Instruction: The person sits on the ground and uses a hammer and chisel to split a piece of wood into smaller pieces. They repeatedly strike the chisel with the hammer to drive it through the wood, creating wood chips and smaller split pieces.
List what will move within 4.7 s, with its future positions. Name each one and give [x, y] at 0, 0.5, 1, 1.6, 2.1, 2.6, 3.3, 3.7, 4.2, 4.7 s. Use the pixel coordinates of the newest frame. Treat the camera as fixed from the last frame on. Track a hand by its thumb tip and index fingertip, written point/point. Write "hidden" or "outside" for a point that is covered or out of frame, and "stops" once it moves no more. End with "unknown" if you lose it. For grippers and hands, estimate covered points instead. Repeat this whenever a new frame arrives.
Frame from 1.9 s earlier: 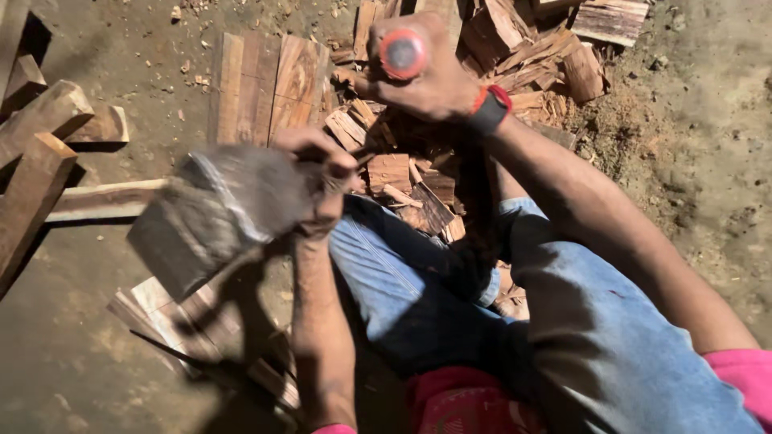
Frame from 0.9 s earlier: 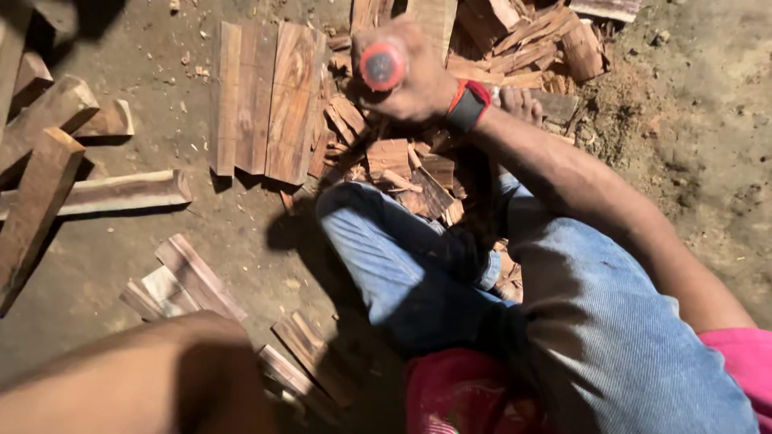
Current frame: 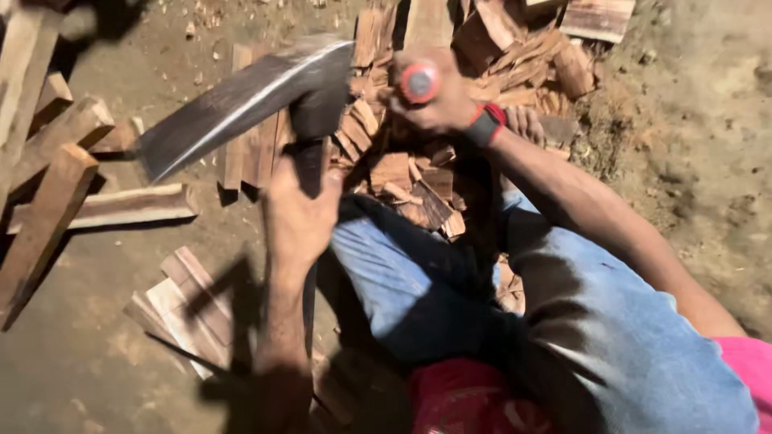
adze-shaped iron hammer with wooden handle: [296, 108] [191, 227] [169, 240] [181, 216] [177, 219] [159, 211] [142, 208] [276, 141] [221, 213] [217, 248]
chisel with red handle: [419, 87] [340, 75] [552, 124] [499, 25] [488, 30] [451, 72] [428, 101] [403, 188] [519, 14] [494, 33]
left hand: [328, 174]/[315, 177] [298, 140]/[266, 152] [260, 170]/[238, 183] [269, 150]/[247, 164] [265, 155]/[247, 172] [204, 306]/[191, 281] [163, 384]/[190, 326] [360, 192]/[340, 200] [327, 168]/[309, 174] [316, 183]/[297, 189]
right hand: [394, 105]/[407, 86] [332, 90]/[347, 81] [487, 128]/[499, 132] [452, 31]/[463, 48] [436, 41]/[452, 43] [413, 77]/[439, 80] [414, 131]/[420, 102] [403, 205]/[399, 184] [460, 12]/[476, 47] [455, 29]/[467, 56]

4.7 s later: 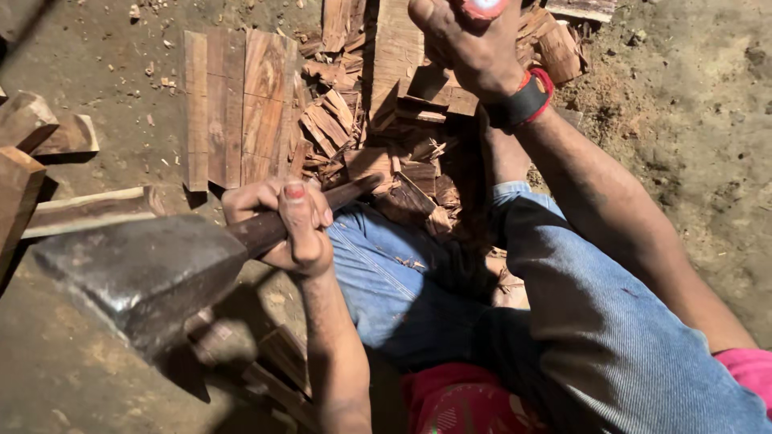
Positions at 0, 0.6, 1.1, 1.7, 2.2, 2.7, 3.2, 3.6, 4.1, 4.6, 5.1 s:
adze-shaped iron hammer with wooden handle: [181, 271] [178, 298] [170, 289] [173, 243] [263, 212] [284, 292] [293, 118] [311, 174] [150, 209] [142, 212] [133, 233]
chisel with red handle: [475, 17] [505, 29] [486, 37] [465, 47] [413, 84] [404, 77] [412, 76] [408, 83] [370, 99] [368, 113] [393, 118]
left hand: [288, 191]/[267, 199] [284, 203]/[266, 212] [284, 197]/[262, 204] [297, 191]/[268, 187] [162, 289]/[192, 228] [259, 269]/[242, 228] [355, 193]/[334, 181] [319, 201]/[307, 181] [239, 159]/[195, 163] [249, 172]/[221, 183] [237, 194]/[195, 201]
right hand: [432, 13]/[446, 43] [467, 15]/[462, 38] unknown

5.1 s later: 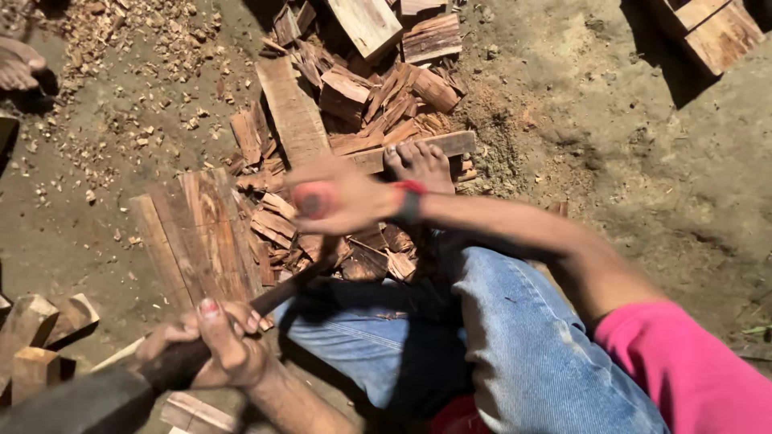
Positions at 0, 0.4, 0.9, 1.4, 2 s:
adze-shaped iron hammer with wooden handle: [127, 388] [137, 388] [177, 406] [167, 407] [160, 396]
chisel with red handle: [314, 198] [381, 56] [354, 88] [358, 84] [320, 99]
left hand: [210, 313]/[174, 336] [215, 363]/[170, 325] [253, 382]/[234, 327] [247, 382]/[224, 324] [256, 347]/[227, 311]
right hand: [299, 223]/[312, 205] [341, 83]/[348, 86] [311, 107]/[330, 111] [318, 101]/[343, 110] [277, 108]/[283, 123]

